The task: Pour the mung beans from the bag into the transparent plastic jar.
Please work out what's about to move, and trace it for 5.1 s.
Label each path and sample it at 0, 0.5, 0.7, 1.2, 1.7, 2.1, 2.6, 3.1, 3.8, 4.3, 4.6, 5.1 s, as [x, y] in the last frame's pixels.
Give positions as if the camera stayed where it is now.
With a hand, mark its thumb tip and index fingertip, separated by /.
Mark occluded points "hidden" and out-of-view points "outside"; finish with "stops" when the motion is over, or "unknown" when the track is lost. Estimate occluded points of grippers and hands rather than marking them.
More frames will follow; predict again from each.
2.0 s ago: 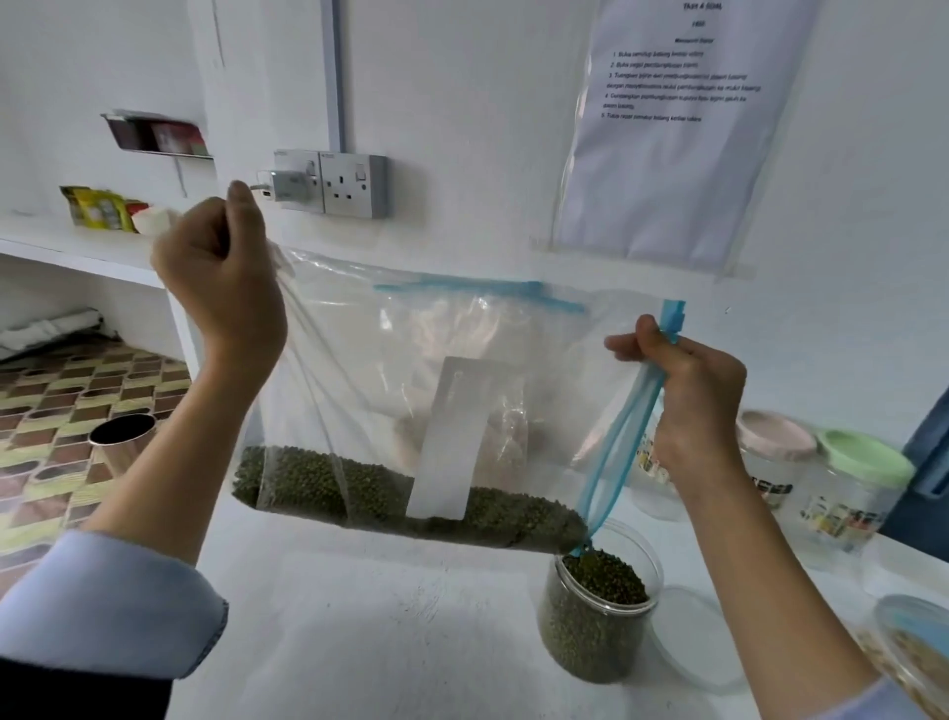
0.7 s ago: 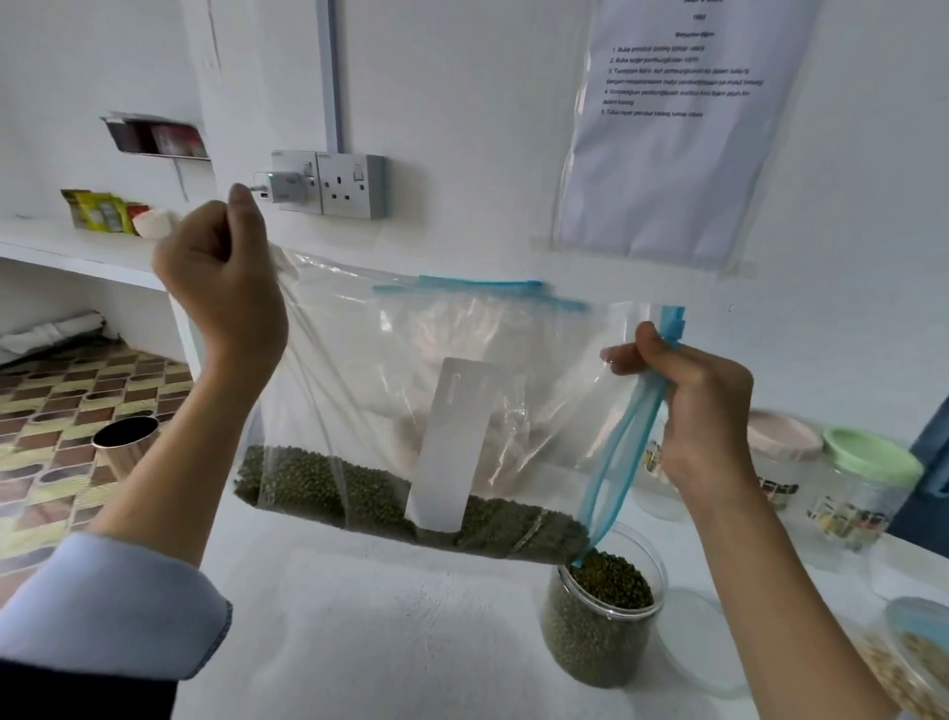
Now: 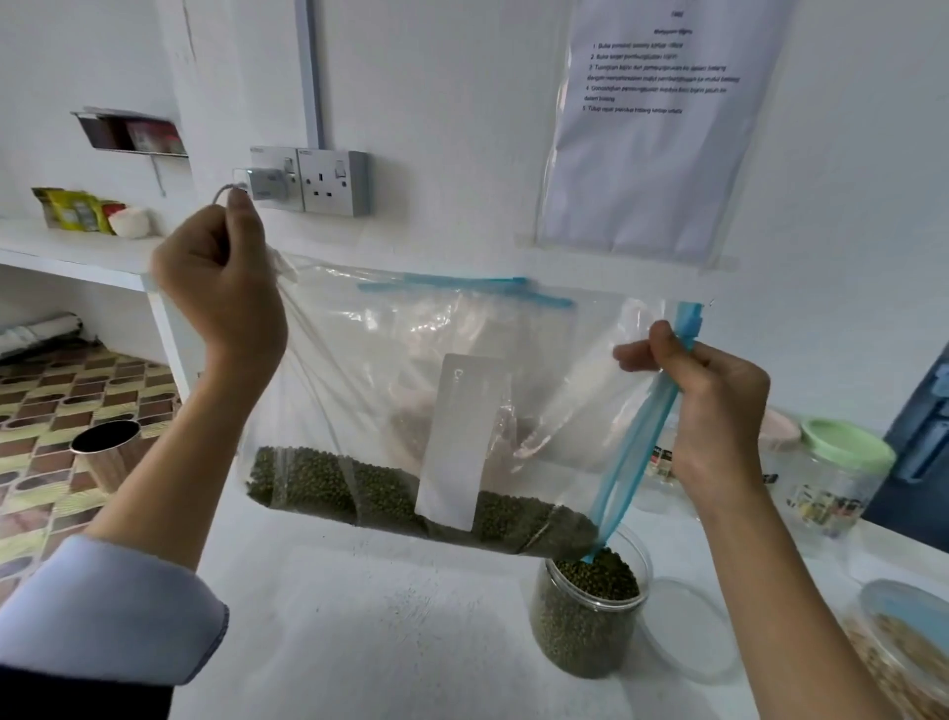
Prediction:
clear zip bag of mung beans: [457, 408] [441, 406] [436, 402] [457, 403] [471, 407] [448, 399] [437, 404] [457, 398] [448, 399] [450, 404] [467, 402] [445, 405]
left hand: [238, 187]/[240, 269] [228, 174]/[233, 257] [223, 172]/[245, 259] [246, 180]/[265, 267] [274, 173]/[278, 252] [227, 150]/[258, 245] [230, 169]/[247, 254] [245, 168]/[249, 252] [219, 147]/[228, 246] [232, 160]/[254, 256] [247, 169]/[265, 261] [225, 145]/[259, 242]
right hand: [656, 318]/[634, 341] [642, 321]/[621, 343] [632, 318]/[615, 338] [655, 318]/[638, 334] [679, 329]/[656, 352] [656, 326]/[632, 350] [623, 317]/[604, 335] [650, 316]/[632, 336] [653, 324]/[634, 344] [643, 320]/[625, 337] [677, 322]/[652, 342] [644, 323]/[627, 345]

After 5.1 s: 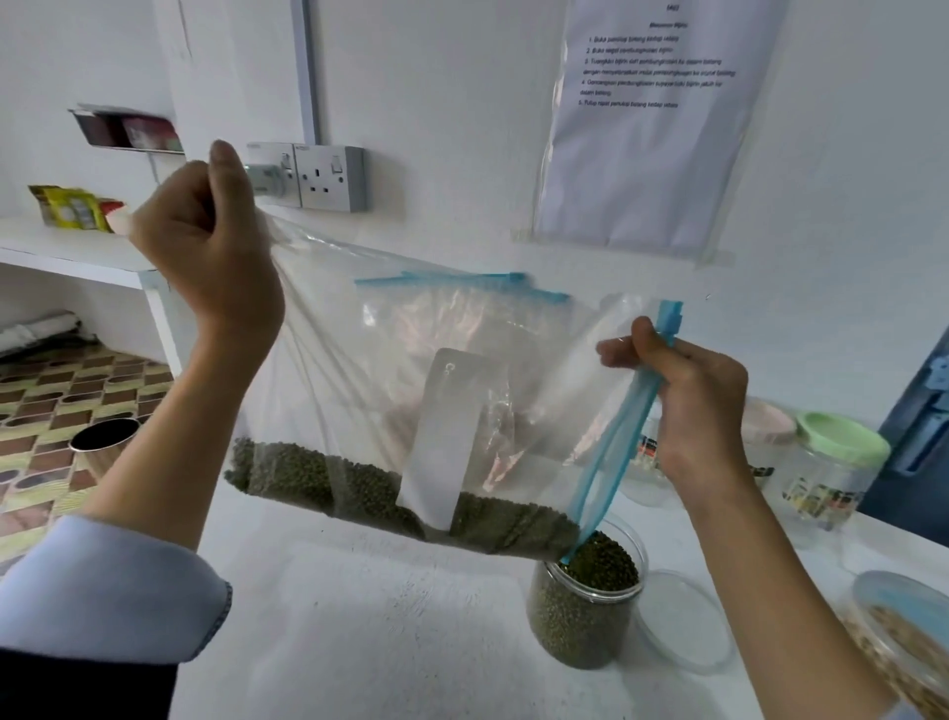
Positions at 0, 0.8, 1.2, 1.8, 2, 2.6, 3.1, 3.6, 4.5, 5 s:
clear zip bag of mung beans: [440, 398] [462, 395] [472, 398] [446, 390] [457, 392] [481, 395] [447, 397] [456, 392] [463, 391] [443, 390]
left hand: [219, 139]/[255, 236] [240, 152]/[260, 237] [248, 141]/[274, 239] [220, 139]/[257, 237] [232, 148]/[265, 246] [271, 151]/[276, 239] [229, 131]/[262, 232] [242, 148]/[256, 239] [246, 127]/[263, 228] [213, 130]/[236, 232]
right hand: [639, 316]/[622, 337] [661, 317]/[645, 339] [681, 324]/[658, 349] [645, 313]/[628, 330] [648, 313]/[634, 331] [687, 325]/[665, 349] [639, 317]/[619, 336] [651, 306]/[633, 324] [664, 319]/[645, 341] [639, 310]/[622, 328]

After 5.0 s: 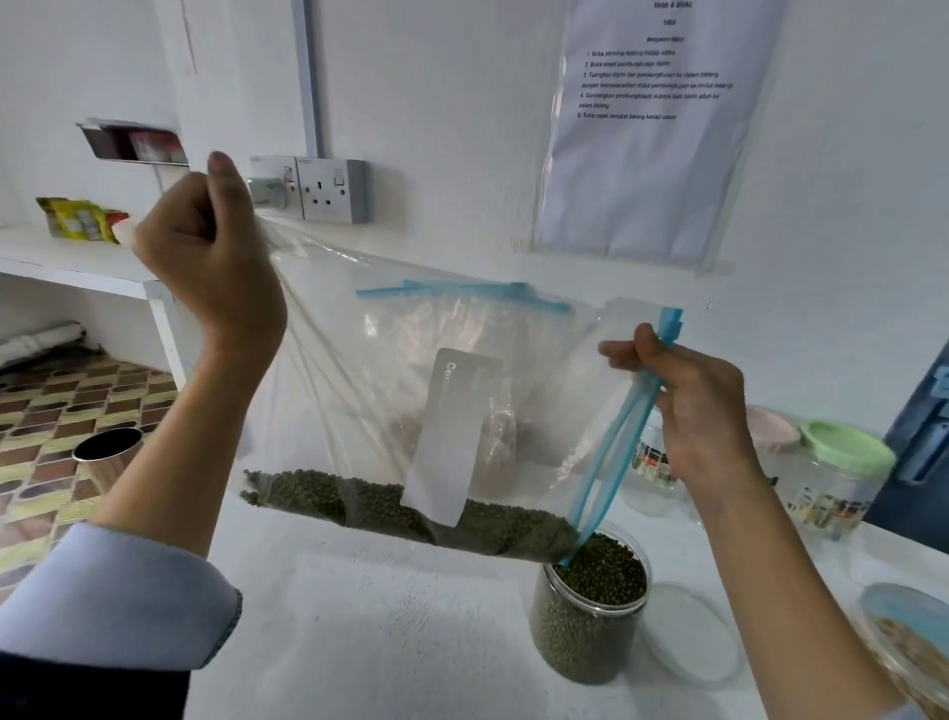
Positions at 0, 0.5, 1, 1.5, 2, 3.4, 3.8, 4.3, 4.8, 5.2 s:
clear zip bag of mung beans: [443, 404] [466, 410] [469, 402] [468, 407] [464, 397] [435, 390] [418, 413] [426, 442] [435, 442] [436, 446]
left hand: [216, 150]/[237, 248] [260, 164]/[276, 246] [243, 146]/[283, 236] [248, 146]/[284, 239] [256, 120]/[266, 217] [205, 179]/[216, 252] [202, 299]/[250, 344] [209, 379]/[218, 396] [445, 272]/[449, 279] [519, 286]/[514, 295]
right hand: [639, 322]/[622, 340] [652, 329]/[641, 346] [673, 331]/[652, 349] [667, 330]/[649, 351] [666, 330]/[649, 348] [630, 298]/[614, 319] [546, 284]/[537, 309] [498, 309]/[493, 333] [494, 307]/[493, 327] [501, 360]/[501, 362]

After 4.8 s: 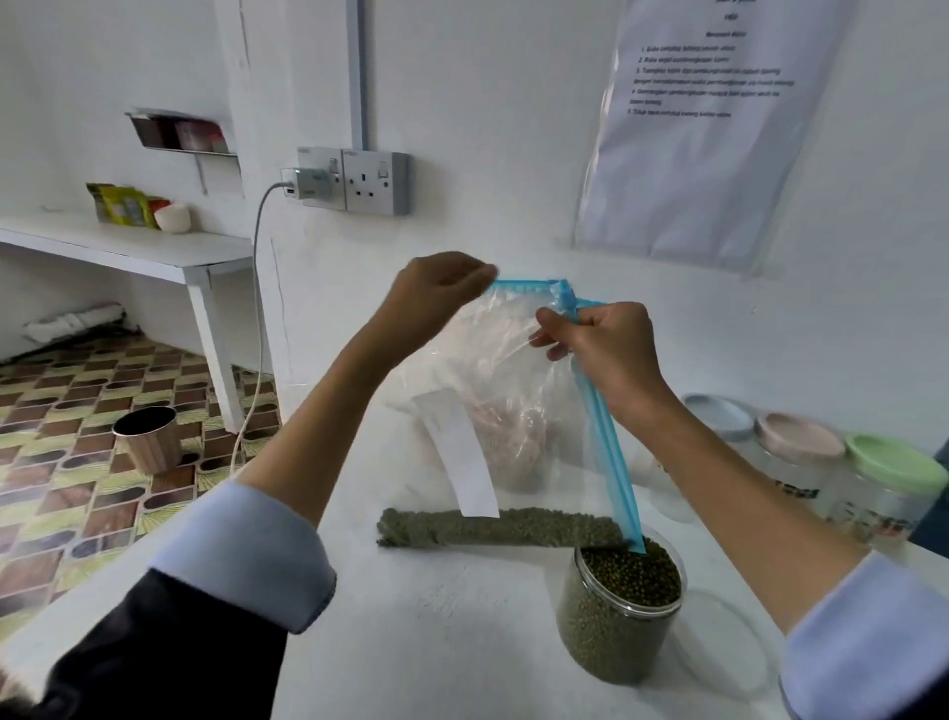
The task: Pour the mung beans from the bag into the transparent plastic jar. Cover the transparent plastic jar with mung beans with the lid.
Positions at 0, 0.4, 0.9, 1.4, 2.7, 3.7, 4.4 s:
clear zip bag of mung beans: [472, 434] [469, 439] [445, 426] [433, 431] [455, 446] stops
clear round lid: [719, 644] [719, 644] [719, 644] [719, 644] [721, 599] [627, 566] [620, 571]
left hand: [493, 266]/[495, 273] [568, 282]/[561, 291] [345, 241]/[352, 252] [286, 271]/[258, 272] [605, 514]/[633, 527] [608, 537]/[625, 548] [560, 511]/[615, 547]
right hand: [541, 302]/[538, 322] [545, 355]/[544, 357] [545, 334]/[564, 325] [531, 316]/[528, 284] [677, 624]/[713, 539] [633, 646]/[644, 540] [651, 597]/[690, 595]

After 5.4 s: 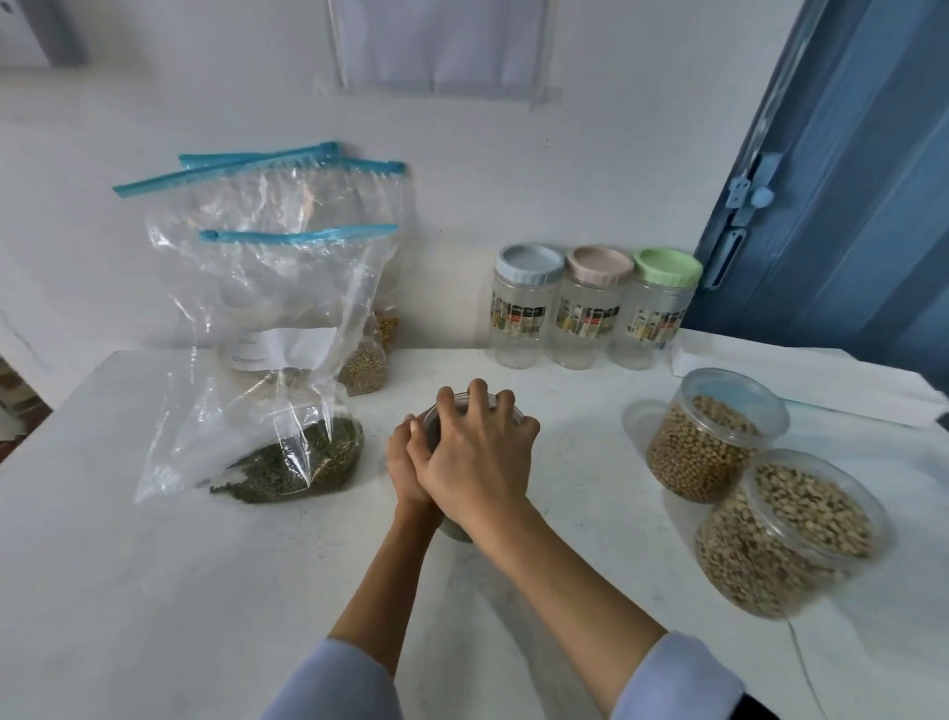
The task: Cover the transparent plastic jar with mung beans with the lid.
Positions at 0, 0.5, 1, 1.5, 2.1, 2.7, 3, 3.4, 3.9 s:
wide transparent jar of mung beans: [466, 472] [615, 480] [696, 494] [683, 481] stops
clear round lid: [469, 425] [618, 436] [694, 448] stops
empty labelled transparent jar: [651, 318] [651, 318] [651, 318] [647, 321] [659, 345] [497, 417] [451, 429] [452, 434] [460, 440]
green screw lid: [667, 266] [667, 266] [667, 266] [668, 265] [676, 295] [494, 347] [435, 360] [444, 370] [466, 369]
right hand: [419, 419]/[453, 413] [560, 426]/[567, 413] [630, 433]/[627, 420] [680, 296]/[670, 262] [662, 307]/[665, 296] [441, 349]/[461, 329] [381, 375]/[388, 346] [375, 317]/[414, 369] [338, 369]/[398, 406]

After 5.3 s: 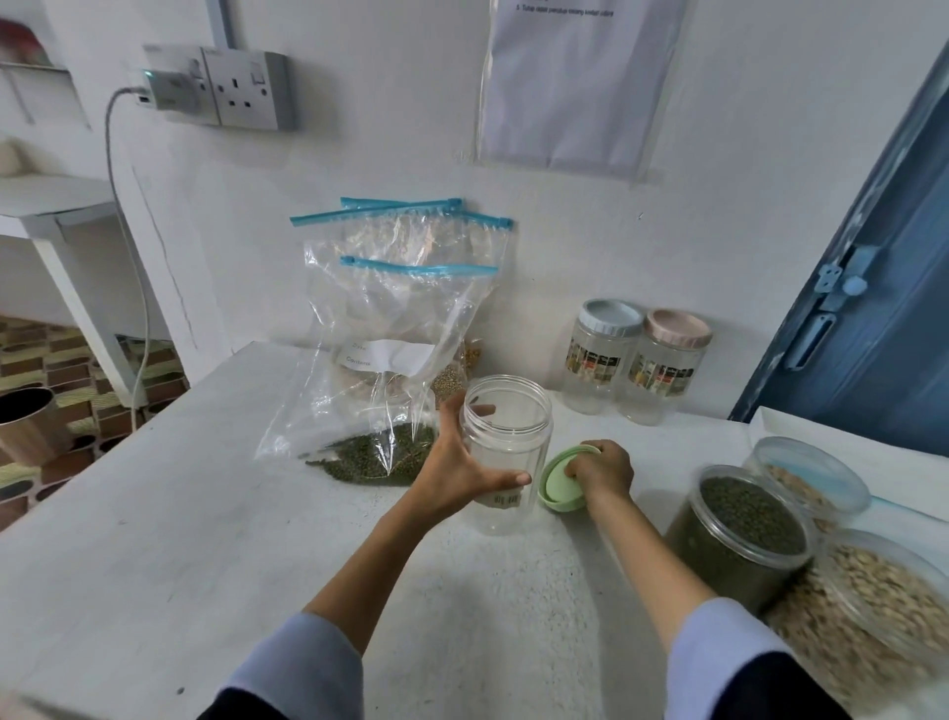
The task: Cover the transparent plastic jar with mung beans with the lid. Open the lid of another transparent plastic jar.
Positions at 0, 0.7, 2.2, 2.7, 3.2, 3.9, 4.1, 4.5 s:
clear zip bag of mung beans: [383, 371] [383, 371] [402, 338] [401, 280] [431, 275] [424, 265] [419, 254] [438, 216]
green screw lid: [571, 478] [587, 496] stops
left hand: [537, 484]/[478, 396] [460, 452]/[440, 363] [335, 281]/[344, 284] [290, 354]/[300, 367] [300, 339]/[312, 352] [286, 323]/[297, 338] [272, 313]/[290, 314] [244, 248]/[258, 231]
right hand: [576, 470]/[580, 450] [569, 382]/[573, 379] [359, 197]/[376, 214] [372, 116]/[387, 148] [395, 73]/[403, 107] [386, 50]/[396, 93] [388, 29]/[401, 75] [464, 3]/[462, 48]

